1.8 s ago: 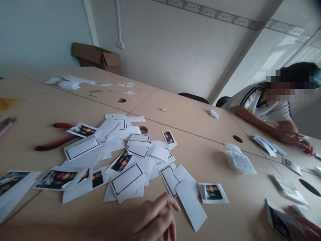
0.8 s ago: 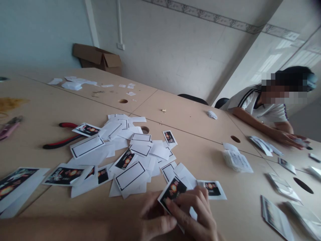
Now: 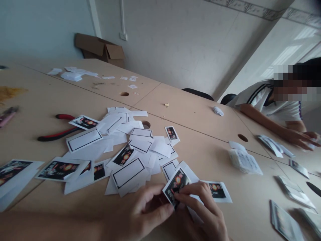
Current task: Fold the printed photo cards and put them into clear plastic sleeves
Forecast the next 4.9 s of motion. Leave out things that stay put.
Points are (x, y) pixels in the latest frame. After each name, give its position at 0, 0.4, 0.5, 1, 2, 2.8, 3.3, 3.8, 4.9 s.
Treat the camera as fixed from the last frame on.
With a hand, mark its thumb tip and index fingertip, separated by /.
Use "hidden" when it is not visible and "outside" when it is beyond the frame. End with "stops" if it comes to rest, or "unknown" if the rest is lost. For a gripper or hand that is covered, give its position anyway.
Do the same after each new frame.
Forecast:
dark printed photo sticker: (177, 186) (177, 188) (176, 189) (172, 188) (168, 193) (175, 193) (175, 192) (177, 196) (182, 193)
white backing card with black outline: (177, 187) (177, 189) (176, 191) (172, 190) (168, 194) (174, 195) (175, 195) (175, 202) (179, 209)
left hand: (172, 207)/(177, 190) (172, 209)/(176, 198) (171, 210)/(174, 202) (173, 210)/(176, 207) (173, 217)/(176, 217) (172, 215)/(177, 215) (174, 223)/(181, 225) (171, 220)/(174, 234) (172, 215)/(171, 235)
right hand: (184, 207)/(176, 199) (182, 209)/(175, 201) (182, 211)/(175, 204) (181, 206)/(177, 207) (181, 208)/(176, 210) (182, 210)/(177, 211) (185, 206)/(181, 215) (183, 211)/(179, 220) (195, 194)/(190, 204)

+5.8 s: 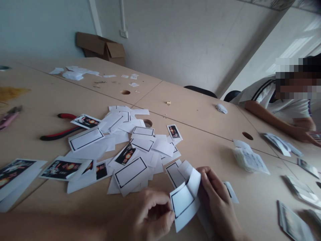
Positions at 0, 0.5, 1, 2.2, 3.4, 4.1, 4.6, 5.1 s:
dark printed photo sticker: (194, 182) (197, 177) (200, 173) (203, 167) (187, 198) (172, 211) (171, 210) (171, 214)
white backing card with black outline: (184, 204) (184, 202) (184, 199) (183, 196) (163, 158) stops
left hand: (177, 214)/(173, 233) (176, 214)/(174, 231) (175, 211)/(174, 227) (173, 202)/(170, 215) (177, 216)/(179, 176) (171, 223)/(168, 209) (173, 227)/(182, 198) (174, 231)/(184, 201)
right hand: (203, 174)/(199, 181) (205, 168)/(201, 171) (207, 166)/(203, 171) (210, 162)/(204, 166) (199, 222)/(191, 181) (178, 238)/(172, 196) unknown

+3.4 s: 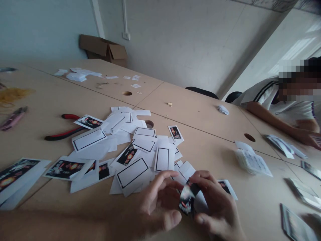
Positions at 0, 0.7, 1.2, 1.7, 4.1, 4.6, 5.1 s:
dark printed photo sticker: (188, 199) (173, 212) (172, 212) (172, 216) (169, 212) (169, 226) (207, 187)
clear plastic sleeve pack: (255, 163) (255, 163) (255, 163) (253, 162) (189, 201) (189, 197) (190, 200)
left hand: (178, 218)/(180, 177) (173, 225)/(169, 211) (174, 229)/(183, 200) (175, 233)/(185, 202) (170, 225)/(168, 166) outside/(183, 181) (172, 238)/(183, 194)
right hand: (201, 224)/(192, 183) (179, 240)/(173, 198) unknown

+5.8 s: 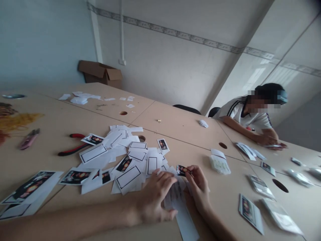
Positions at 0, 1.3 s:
clear plastic sleeve pack: (175, 193) (179, 185)
left hand: (174, 215)/(180, 186) (172, 198)/(179, 171)

